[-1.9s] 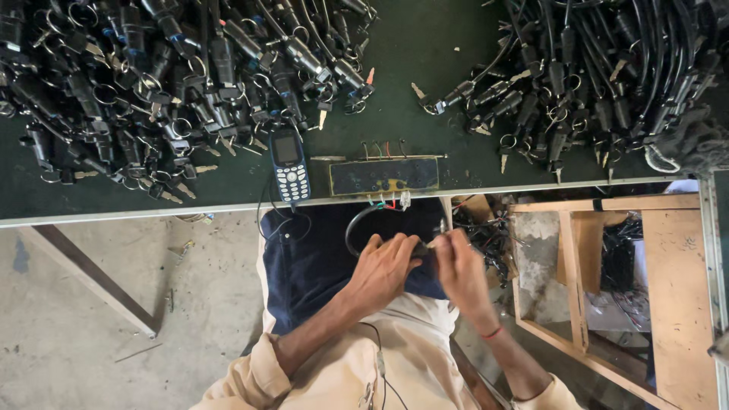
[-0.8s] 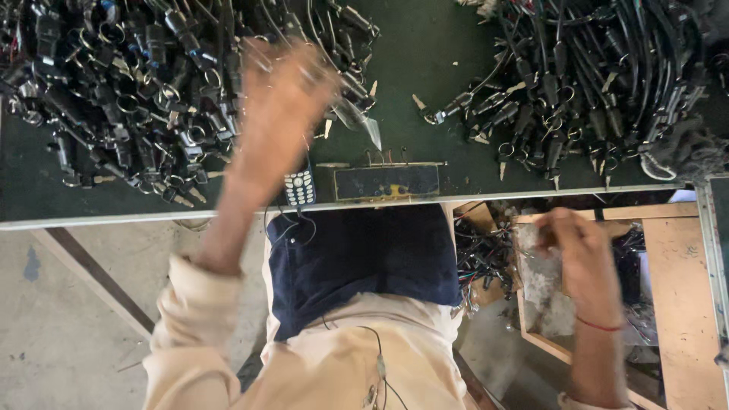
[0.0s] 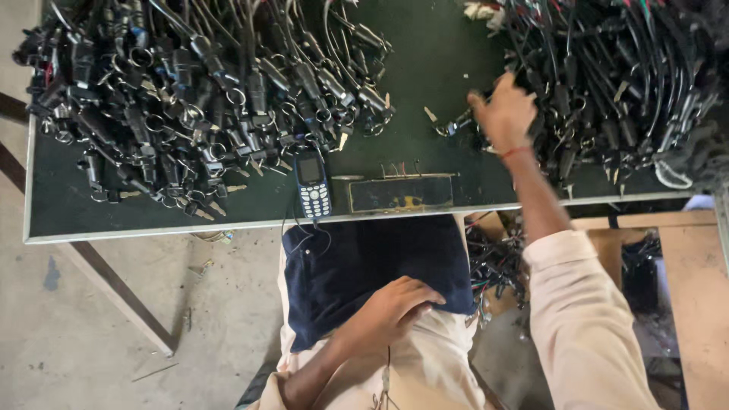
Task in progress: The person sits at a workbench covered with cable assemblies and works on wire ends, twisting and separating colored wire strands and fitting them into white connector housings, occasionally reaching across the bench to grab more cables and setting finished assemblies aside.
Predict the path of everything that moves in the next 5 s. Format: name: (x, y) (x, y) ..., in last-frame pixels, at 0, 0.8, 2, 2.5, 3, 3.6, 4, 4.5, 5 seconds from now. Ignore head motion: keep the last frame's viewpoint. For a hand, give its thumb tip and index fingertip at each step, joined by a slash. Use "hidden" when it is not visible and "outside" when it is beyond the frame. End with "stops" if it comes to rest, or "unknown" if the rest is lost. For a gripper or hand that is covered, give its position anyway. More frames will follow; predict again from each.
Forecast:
black ignition switch cable with keys: (472, 114) (404, 196) (417, 246) (416, 253) (417, 237) (414, 244) (410, 243) (417, 242) (412, 247)
left hand: (426, 312)/(440, 301) (402, 196)/(401, 165) (414, 255)/(419, 249) (419, 260)/(420, 251) (418, 234)/(422, 236) (418, 241)/(420, 243) (412, 242)/(416, 245) (417, 248)/(416, 243) (409, 221)/(408, 227)
right hand: (459, 81)/(500, 54) (400, 249)/(407, 245) (439, 229)/(430, 233) (423, 236)/(415, 242) (453, 218)/(428, 218) (425, 225)/(412, 223) (435, 233)/(418, 225) (431, 235)/(424, 234) (444, 227)/(431, 227)

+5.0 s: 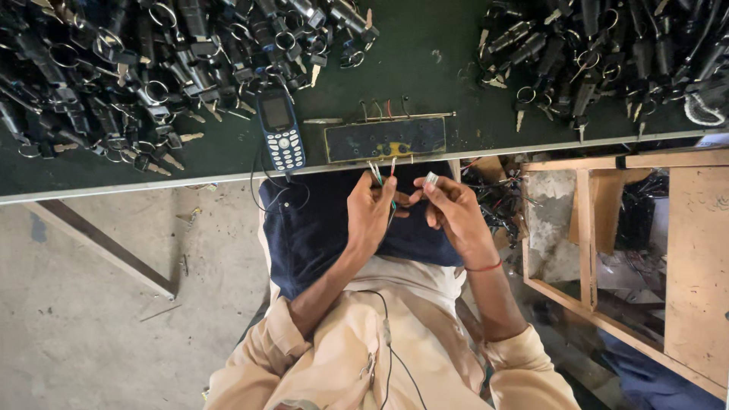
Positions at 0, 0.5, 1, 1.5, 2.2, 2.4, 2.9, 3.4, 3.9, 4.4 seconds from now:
left hand: (393, 178)/(392, 184) (395, 178)/(394, 184) (396, 174)/(396, 180) (396, 174)/(395, 179) (382, 170)/(377, 183) (385, 177)/(382, 194) (391, 175)/(386, 194) (381, 163)/(378, 181) (375, 171)/(367, 191) (378, 172)/(372, 190)
right hand: (429, 185)/(417, 183) (434, 183)/(420, 194) (425, 183)/(419, 199) (410, 173)/(410, 189) (399, 168)/(395, 173) (402, 166)/(399, 173) (403, 166)/(398, 169) (403, 167)/(398, 173) (400, 167)/(399, 171) (400, 165)/(396, 167)

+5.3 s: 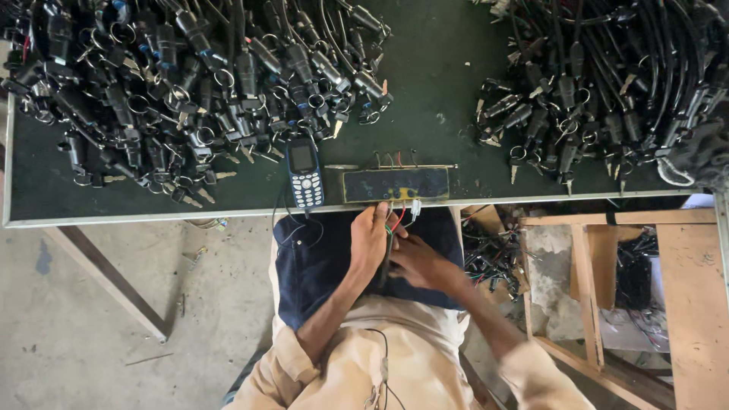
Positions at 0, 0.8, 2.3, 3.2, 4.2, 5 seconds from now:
black ignition switch cable with keys: (388, 248) (396, 261) (389, 257) (382, 257) (420, 333) hidden
left hand: (383, 199)/(396, 218) (440, 286)/(446, 262) (446, 272)/(446, 248) (436, 272)/(438, 251) (407, 362)/(434, 323) (292, 119)/(317, 73)
right hand: (386, 277)/(375, 260) (465, 281)/(454, 274) (483, 246)/(487, 232) (453, 254)/(450, 232) (530, 239)/(522, 221) (505, 219)/(496, 212)

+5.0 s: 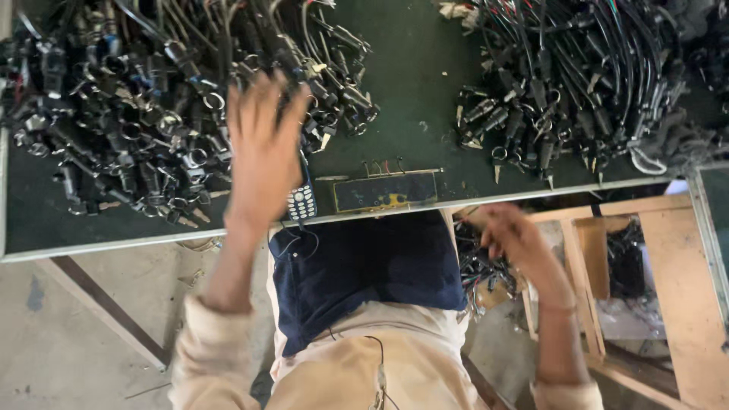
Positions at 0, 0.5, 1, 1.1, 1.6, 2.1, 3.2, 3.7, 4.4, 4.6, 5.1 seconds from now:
black ignition switch cable with keys: hidden hidden hidden hidden hidden (533, 63) (418, 245) (393, 257) (407, 271) (388, 263) (413, 273)
left hand: (281, 137)/(301, 93) (351, 306)/(356, 283) (324, 328)/(343, 303) (319, 323)/(339, 303) (333, 321)/(347, 303) (384, 291)/(393, 280) (415, 250)/(423, 252) (393, 251)/(401, 249) (400, 272)/(397, 288) (383, 258)/(390, 270) (414, 278)/(417, 279)
right hand: (491, 218)/(482, 213) (466, 167)/(466, 167) (431, 307)/(424, 292) (436, 299)/(431, 288) (490, 206)/(482, 210) (477, 78)/(510, 57) (447, 233)/(435, 218) (423, 275)/(415, 248) (414, 271)/(411, 253) (419, 293)/(420, 283) (430, 260)/(418, 258)

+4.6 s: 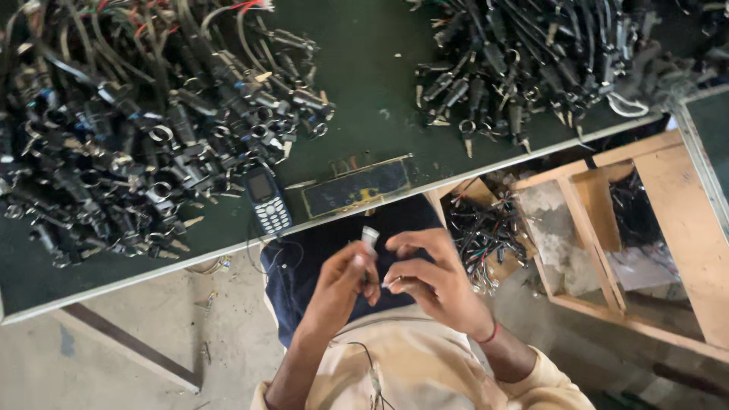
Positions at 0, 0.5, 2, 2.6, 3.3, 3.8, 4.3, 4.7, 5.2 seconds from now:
black ignition switch cable with keys: (368, 260) (395, 265) (382, 258) (404, 271) (399, 263) (386, 259) (386, 259) (381, 262) (375, 262)
left hand: (361, 255)/(372, 266) (398, 269)/(402, 269) (382, 254)/(380, 251) (387, 233)/(392, 239) (383, 223)/(387, 229) (378, 217)/(383, 220) (379, 217)/(384, 222) (378, 216)/(382, 224) (364, 212)/(364, 217)
right hand: (397, 286)/(395, 276) (409, 248)/(398, 249) (396, 239)/(384, 234) (415, 213)/(408, 228) (415, 210)/(414, 230) (398, 211)/(400, 231) (394, 207)/(393, 226) (396, 215)/(397, 234) (378, 219)/(376, 226)

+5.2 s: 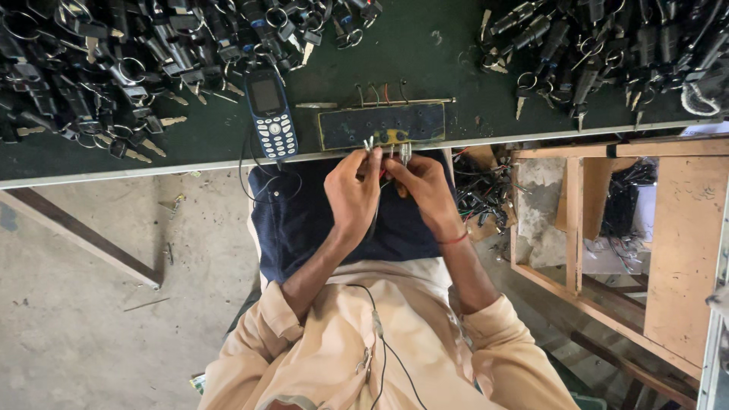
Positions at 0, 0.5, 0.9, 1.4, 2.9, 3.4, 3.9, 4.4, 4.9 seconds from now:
black ignition switch cable with keys: (377, 211) (397, 210) (392, 211) (388, 210) hidden (389, 182) (382, 194) (381, 188) (361, 189)
left hand: (379, 152)/(377, 159) (382, 165)/(373, 179) (383, 155)/(379, 173) (371, 161)/(364, 178) (348, 202)/(390, 169) (307, 205)/(320, 232) (338, 193)/(357, 196) (370, 217)/(363, 180) (366, 190)/(375, 191)
right hand: (390, 164)/(385, 170) (392, 157)/(387, 168) (395, 156)/(386, 162) (381, 157)/(376, 162) (364, 213)/(361, 190) (366, 221)/(354, 201) (365, 219)/(357, 209) (370, 219)/(361, 206) (398, 241)/(392, 209)

